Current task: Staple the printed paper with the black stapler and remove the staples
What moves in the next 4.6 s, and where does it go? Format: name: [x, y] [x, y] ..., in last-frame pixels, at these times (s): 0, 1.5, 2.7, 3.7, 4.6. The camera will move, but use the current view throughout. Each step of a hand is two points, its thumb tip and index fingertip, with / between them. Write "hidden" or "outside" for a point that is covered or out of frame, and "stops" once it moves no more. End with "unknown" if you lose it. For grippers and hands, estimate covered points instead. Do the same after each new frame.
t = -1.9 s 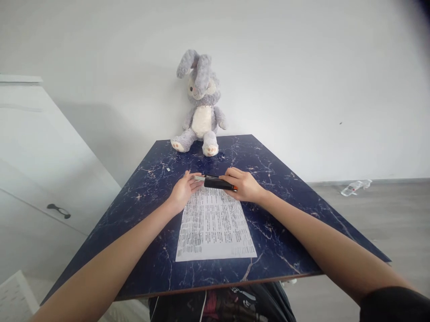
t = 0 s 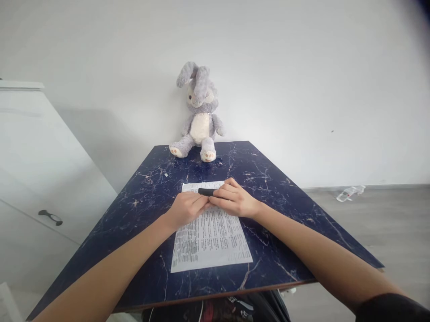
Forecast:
left hand: [211, 203]/[207, 206] [175, 184]/[179, 181] [194, 187]/[194, 187] [195, 200]/[196, 201] [182, 201]/[189, 203]
right hand: [215, 203]/[210, 201] [243, 172]/[243, 167] [217, 202]/[213, 196] stops

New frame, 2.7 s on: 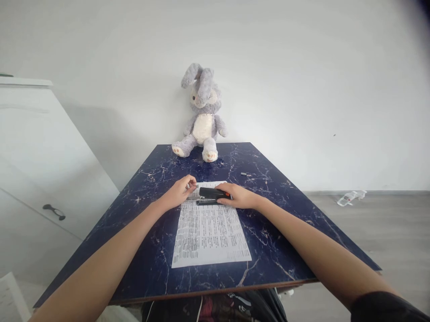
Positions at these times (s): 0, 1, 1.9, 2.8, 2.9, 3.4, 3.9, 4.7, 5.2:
black stapler: [214, 196] [214, 196] [213, 196] [215, 195] [215, 195] [214, 196] [223, 195] [219, 199] [219, 199]
printed paper sheet: [210, 226] [210, 226] [210, 226] [210, 226] [210, 226] [210, 226] [210, 226] [228, 223] [167, 230]
left hand: [196, 186]/[196, 186] [197, 199]/[197, 200] [183, 200]/[191, 202] [192, 198]/[183, 202] [193, 198]/[182, 202] [200, 197]/[191, 202] [198, 194]/[187, 200] [181, 174]/[180, 186] [150, 162]/[154, 173]
right hand: [218, 201]/[215, 195] [218, 201]/[215, 195] [219, 200]/[216, 195] [219, 199]/[218, 196] [218, 199]/[219, 197] [216, 200]/[220, 197] [226, 202]/[228, 198] [223, 183]/[220, 177] [172, 186]/[169, 180]

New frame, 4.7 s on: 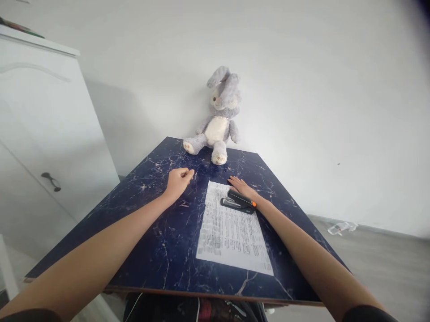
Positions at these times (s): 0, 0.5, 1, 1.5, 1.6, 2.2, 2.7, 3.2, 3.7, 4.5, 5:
black stapler: [239, 202] [239, 202] [239, 202] [239, 202] [239, 202] [254, 191] [260, 207] [263, 218] [258, 214] stops
printed paper sheet: [230, 229] [167, 224] [190, 226] [213, 231] [213, 231] [215, 224] [216, 217] [213, 213] [206, 214] [210, 210] [210, 212]
left hand: [193, 171]/[189, 182] [166, 152]/[167, 164] [177, 158]/[177, 170] [203, 190]/[204, 182] [203, 191]/[203, 184] [205, 186]/[203, 182] [205, 181]/[200, 174] [204, 178]/[198, 169] [203, 179]/[203, 179] [205, 180]/[206, 174] [206, 180]/[207, 174]
right hand: [228, 188]/[225, 181] [177, 180]/[175, 174] [200, 187]/[196, 177] [219, 186]/[215, 183] [222, 184]/[218, 187] [261, 175]/[249, 181] [261, 192]/[253, 206] [270, 212]/[251, 217] [254, 206]/[252, 216] [257, 213]/[247, 216] [256, 212]/[247, 216]

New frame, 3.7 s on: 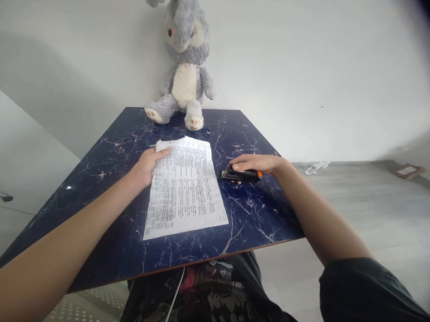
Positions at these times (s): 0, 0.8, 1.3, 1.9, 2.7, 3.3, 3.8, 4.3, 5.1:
printed paper sheet: [184, 187] [187, 183] [186, 184] [186, 184] [187, 186] [188, 187] [187, 187] [187, 193] [189, 197]
left hand: [172, 150]/[173, 150] [172, 150]/[173, 143] [173, 150]/[175, 143] [174, 150]/[175, 143] [175, 151]/[178, 144] [176, 153]/[179, 145] [177, 152]/[180, 147] [180, 157]/[178, 152] unknown
right hand: [232, 168]/[232, 178] [235, 175]/[227, 179] [233, 174]/[227, 179] [237, 174]/[228, 177] [233, 174]/[231, 178] [233, 175]/[229, 179] [229, 176]/[224, 178] [230, 155]/[231, 171] [228, 154]/[231, 169]

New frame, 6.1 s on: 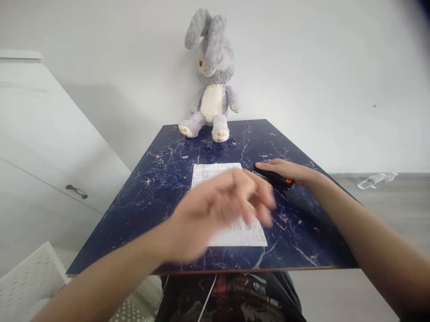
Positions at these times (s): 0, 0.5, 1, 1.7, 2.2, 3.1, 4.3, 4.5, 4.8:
black stapler: [273, 177] [235, 177] [214, 183] [230, 182] [229, 183] [225, 171] [229, 181] stops
left hand: [235, 224]/[234, 237] [195, 163]/[198, 168] [182, 165]/[187, 165] [212, 186]/[217, 175] [214, 196]/[215, 171] [205, 167]/[208, 165] [195, 162]/[195, 166] [187, 162]/[187, 156] [185, 165]/[190, 165]
right hand: [256, 167]/[260, 178] [230, 177]/[235, 177] [210, 189]/[216, 188] [244, 189]/[230, 185] [238, 192]/[226, 182] [238, 175]/[221, 166] [243, 156]/[240, 156] [256, 154]/[256, 156] [259, 155]/[259, 154]

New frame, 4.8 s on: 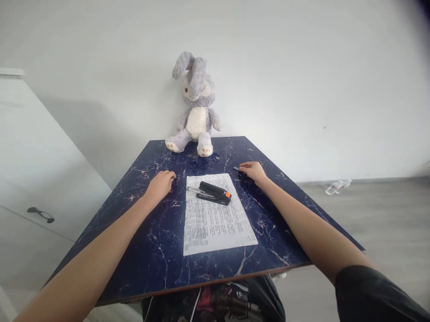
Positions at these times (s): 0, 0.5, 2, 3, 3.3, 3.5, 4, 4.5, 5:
black stapler: [214, 193] [214, 193] [211, 191] [221, 194] [234, 195] stops
printed paper sheet: [216, 215] [216, 215] [216, 215] [216, 215] [216, 215] [216, 215] [186, 216] [177, 218] [220, 216]
left hand: [172, 179]/[177, 179] [178, 179]/[185, 177] [195, 193]/[200, 191] [184, 178]/[186, 179] [188, 182]/[191, 185] [180, 175]/[182, 177] [164, 169]/[165, 170] [152, 167]/[154, 166] [176, 178]/[181, 178]
right hand: [240, 168]/[240, 168] [219, 174]/[218, 176] [211, 198]/[208, 191] [215, 199]/[221, 194] [231, 180]/[234, 187] [227, 179]/[229, 170] [180, 178]/[185, 170] [173, 179]/[176, 170] [213, 179]/[214, 171]

